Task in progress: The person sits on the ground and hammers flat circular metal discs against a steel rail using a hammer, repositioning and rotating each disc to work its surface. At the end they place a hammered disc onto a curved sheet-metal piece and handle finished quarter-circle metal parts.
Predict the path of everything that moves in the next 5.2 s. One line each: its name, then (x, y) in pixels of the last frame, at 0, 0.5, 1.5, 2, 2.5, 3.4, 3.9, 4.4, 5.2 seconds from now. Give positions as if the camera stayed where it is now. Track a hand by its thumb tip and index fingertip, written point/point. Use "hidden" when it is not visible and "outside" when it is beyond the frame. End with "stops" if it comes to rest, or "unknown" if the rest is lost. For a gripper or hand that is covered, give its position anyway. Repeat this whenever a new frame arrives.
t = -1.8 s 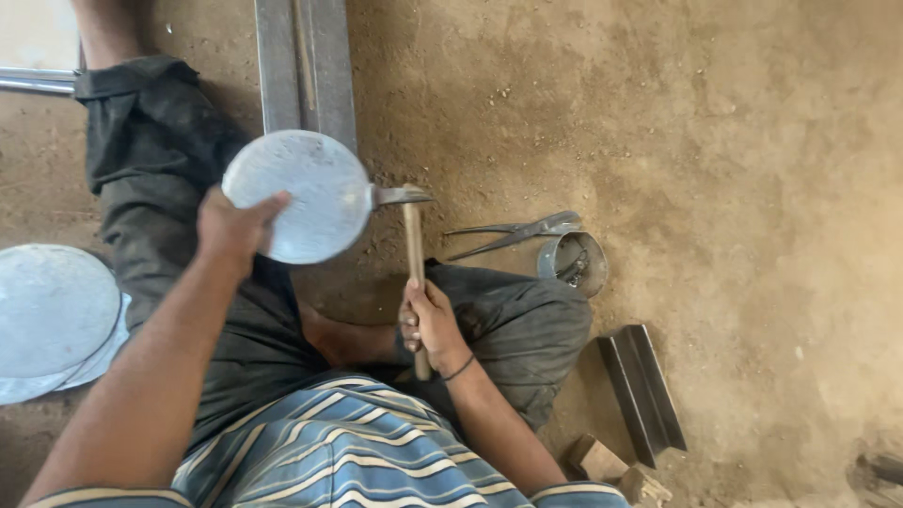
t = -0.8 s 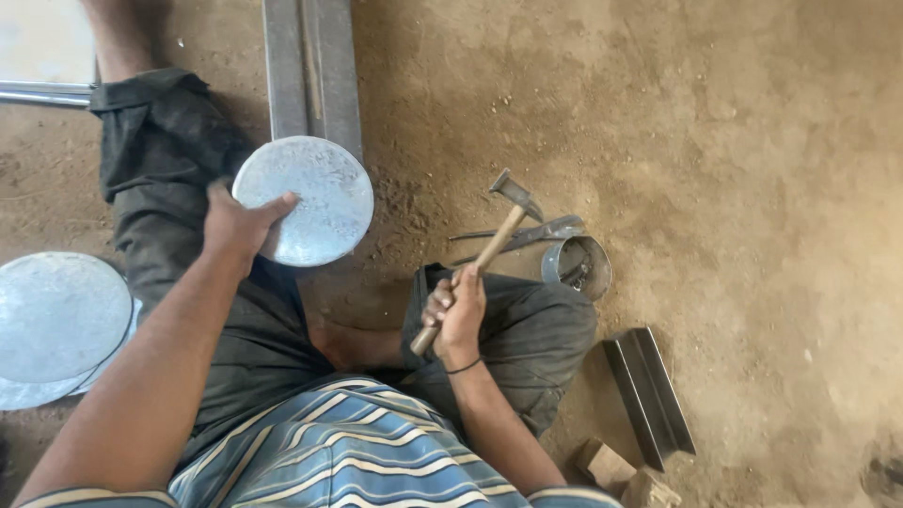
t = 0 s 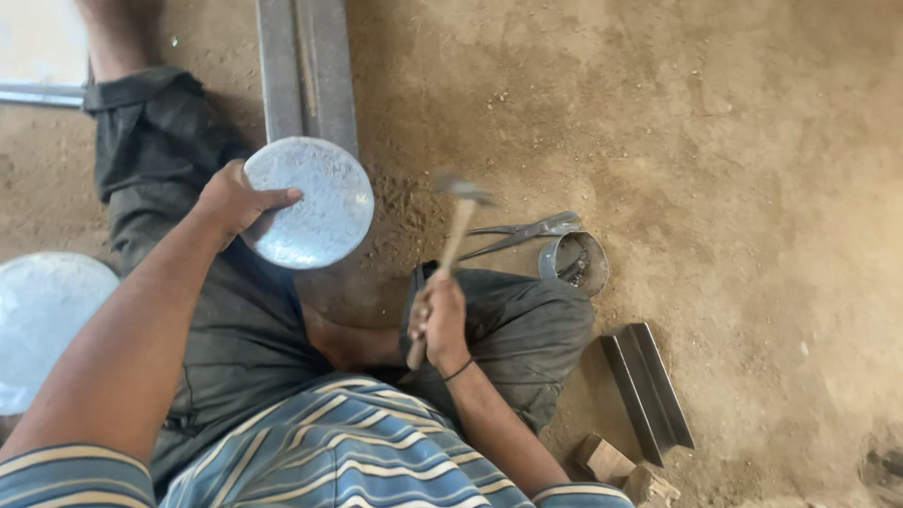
small wooden-handled hammer: (450, 254) (419, 260) (477, 255) (455, 258) (411, 264) (429, 250) (474, 251) (459, 258) (417, 259)
left hand: (312, 188)/(270, 170) (323, 190)/(262, 138) (308, 191)/(264, 142) (299, 192)/(235, 154) (306, 200)/(247, 136) (293, 197)/(257, 176) (316, 202)/(260, 170) (302, 195)/(237, 164) (316, 196)/(263, 136)
right hand: (441, 271)/(427, 288) (425, 278)/(418, 301) (457, 274)/(441, 291) (446, 274)/(435, 291) (409, 284)/(407, 301) (430, 273)/(420, 292) (452, 272)/(438, 287) (450, 271)/(436, 289) (424, 274)/(419, 296)

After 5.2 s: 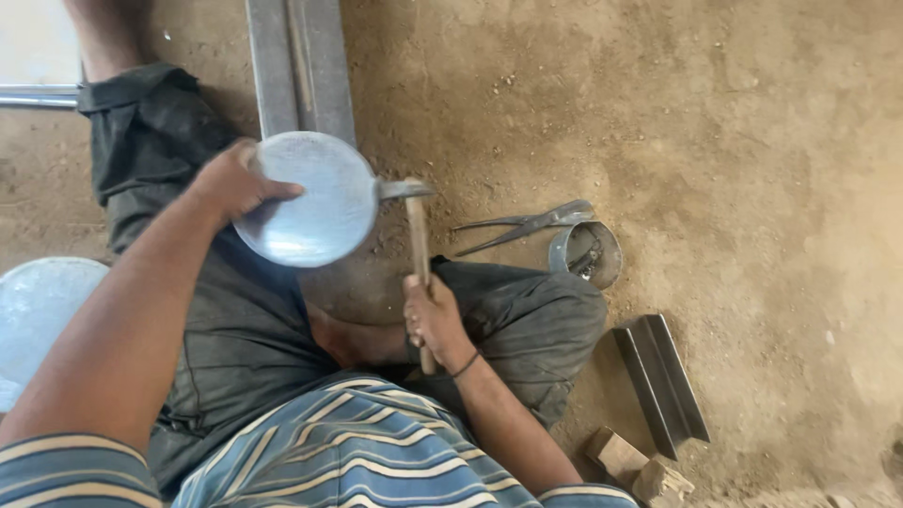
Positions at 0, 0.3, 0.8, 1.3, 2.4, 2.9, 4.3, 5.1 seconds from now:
small round metal disc: (305, 199) (300, 198) (308, 199) (288, 210) (275, 206) (276, 198) (293, 185) (283, 185)
small wooden-handled hammer: (420, 255) (455, 245) (421, 256) (414, 265) (412, 235) (393, 247) (403, 265) (424, 253)
left hand: (315, 195)/(258, 133) (311, 192)/(241, 112) (298, 191)/(249, 159) (275, 195)/(236, 161) (238, 186)/(224, 185) (237, 183)/(228, 179) (267, 155)/(256, 147) (245, 177)/(228, 175)
right hand: (428, 271)/(423, 293) (441, 265)/(430, 286) (429, 275)/(422, 292) (414, 293)/(418, 309) (408, 264)/(408, 284) (405, 269)/(404, 285) (406, 289)/(406, 307) (415, 283)/(412, 305)

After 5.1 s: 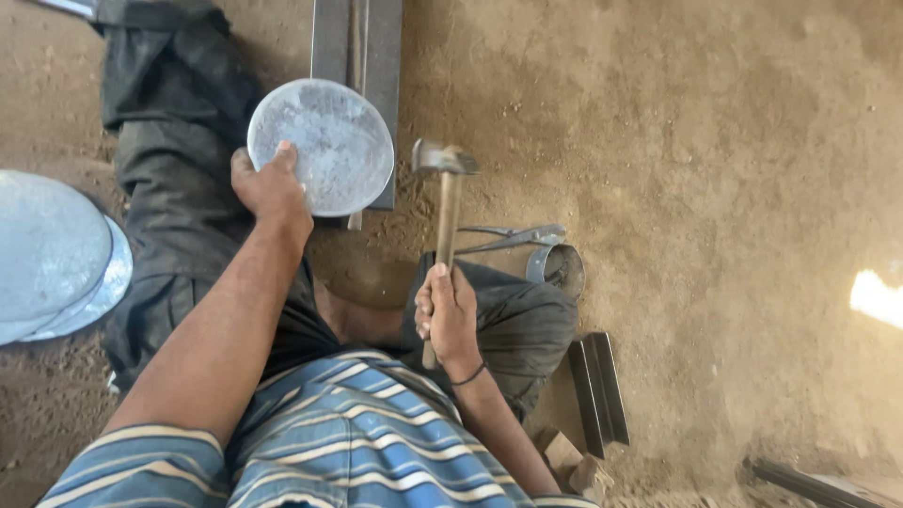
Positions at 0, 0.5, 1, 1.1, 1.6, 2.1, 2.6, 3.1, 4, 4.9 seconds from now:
small wooden-handled hammer: (446, 240) (414, 246) (443, 234) (460, 241) (422, 248) (465, 242) (414, 254) (455, 233) (414, 249) (454, 238)
left hand: (286, 130)/(265, 123) (290, 153)/(278, 149) (302, 111)/(283, 104) (302, 119)/(283, 116) (285, 140)/(266, 132) (291, 132)/(268, 132) (288, 122)/(277, 122) (279, 127)/(261, 128) (285, 137)/(271, 132) (295, 138)/(280, 130)
right hand: (434, 267)/(424, 287) (424, 268)/(416, 285) (435, 265)/(424, 287) (446, 265)/(432, 284) (422, 278)/(417, 301) (453, 274)/(436, 293) (425, 279)/(418, 301) (448, 265)/(434, 292) (428, 268)/(419, 294) (442, 265)/(427, 292)

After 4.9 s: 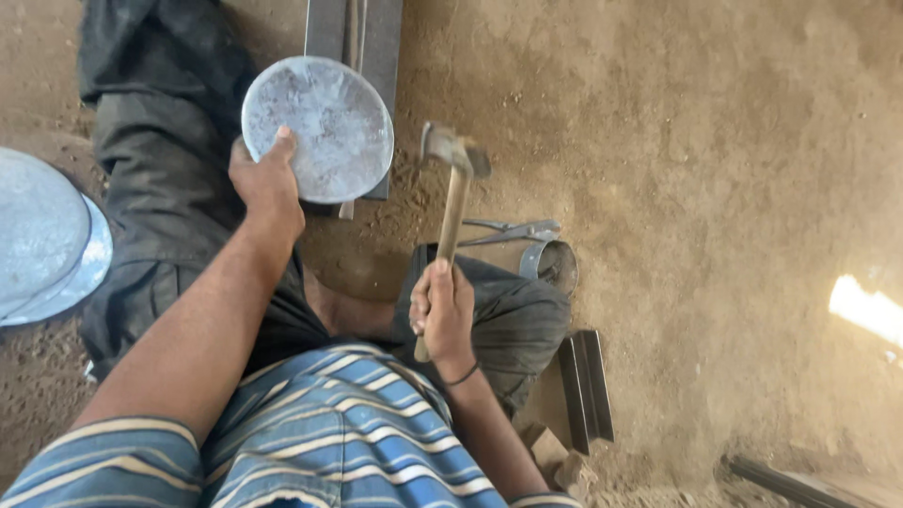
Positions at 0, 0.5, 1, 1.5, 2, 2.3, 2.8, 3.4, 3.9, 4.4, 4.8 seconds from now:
small round metal disc: (317, 130) (320, 126) (321, 131) (329, 129) (331, 129) (328, 126) (320, 118) (325, 118) (327, 116) (325, 112) (318, 108)
small wooden-handled hammer: (450, 230) (410, 237) (445, 235) (413, 243) (439, 235) (426, 238) (434, 239) (432, 238) (423, 240) (416, 229) (417, 232)
left hand: (288, 118)/(271, 109) (282, 96)/(279, 89) (285, 127)/(284, 124) (299, 144)/(311, 154) (284, 111)/(290, 111) (285, 122)/(293, 121) (286, 124)/(292, 129) (325, 152)/(317, 153) (317, 147)/(311, 144) (302, 139)/(295, 131) (316, 148)/(308, 145)
right hand: (437, 257)/(420, 284) (422, 259)/(413, 286) (435, 264)/(420, 290) (424, 264)/(415, 291) (434, 266)/(420, 293) (426, 266)/(416, 293) (428, 265)/(413, 292) (429, 267)/(414, 292) (421, 262)/(411, 289) (416, 256)/(405, 285) (411, 257)/(404, 285)

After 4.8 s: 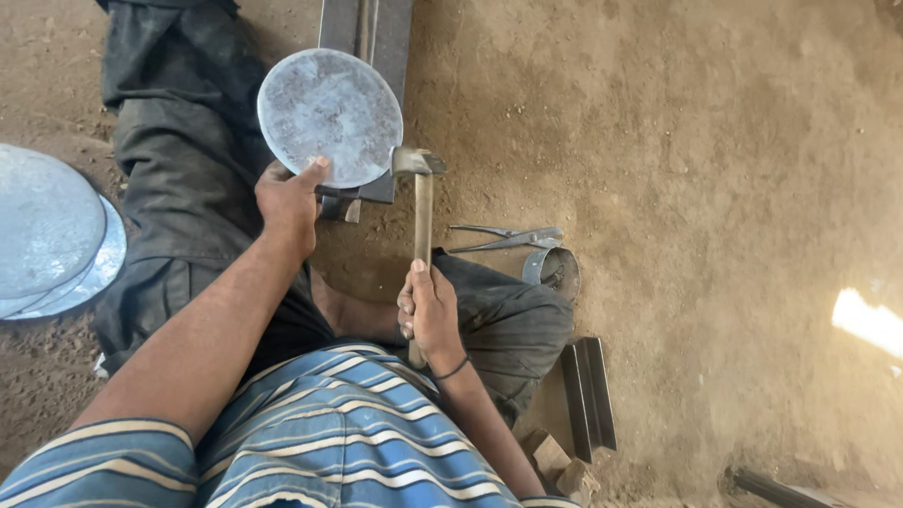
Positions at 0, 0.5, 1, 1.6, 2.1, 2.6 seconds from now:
small round metal disc: (330, 117) (348, 154) (353, 160) (347, 164) outside outside
small wooden-handled hammer: (423, 237) (419, 278) (394, 282) (394, 282) (395, 289) (487, 297)
left hand: (327, 155)/(319, 153) (289, 113)/(287, 102) (343, 73)/(311, 95) (331, 99)/(302, 98) outside outside
right hand: (417, 262)/(409, 289) (413, 293)/(419, 303) (375, 63)/(376, 107) (431, 103)/(419, 135) (372, 270)/(386, 257) (494, 261)/(483, 249)

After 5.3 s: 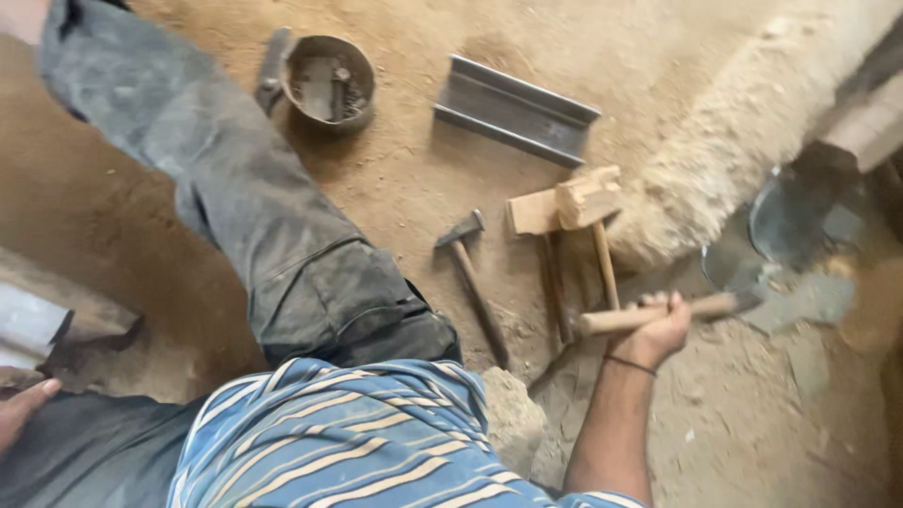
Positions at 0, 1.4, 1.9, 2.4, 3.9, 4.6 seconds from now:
hammer with thick pale handle: (680, 310) (204, 261) (183, 353) (191, 342) (197, 329) (199, 326)
round metal tin of small parts: (327, 85) (327, 85) (327, 85) (330, 69) (137, 207) (128, 209)
small flat metal plate: (316, 87) hidden hidden hidden (200, 197) (240, 104)
left hand: (36, 380)/(30, 391) outside (48, 411)/(33, 392) (181, 338)/(185, 320) (214, 334)/(213, 317) (214, 329)/(213, 312)
right hand: (677, 288)/(672, 289) (198, 274)/(210, 252) (161, 363)/(188, 343) (319, 80)/(324, 105) (124, 219)/(113, 184) (154, 146)/(129, 115)

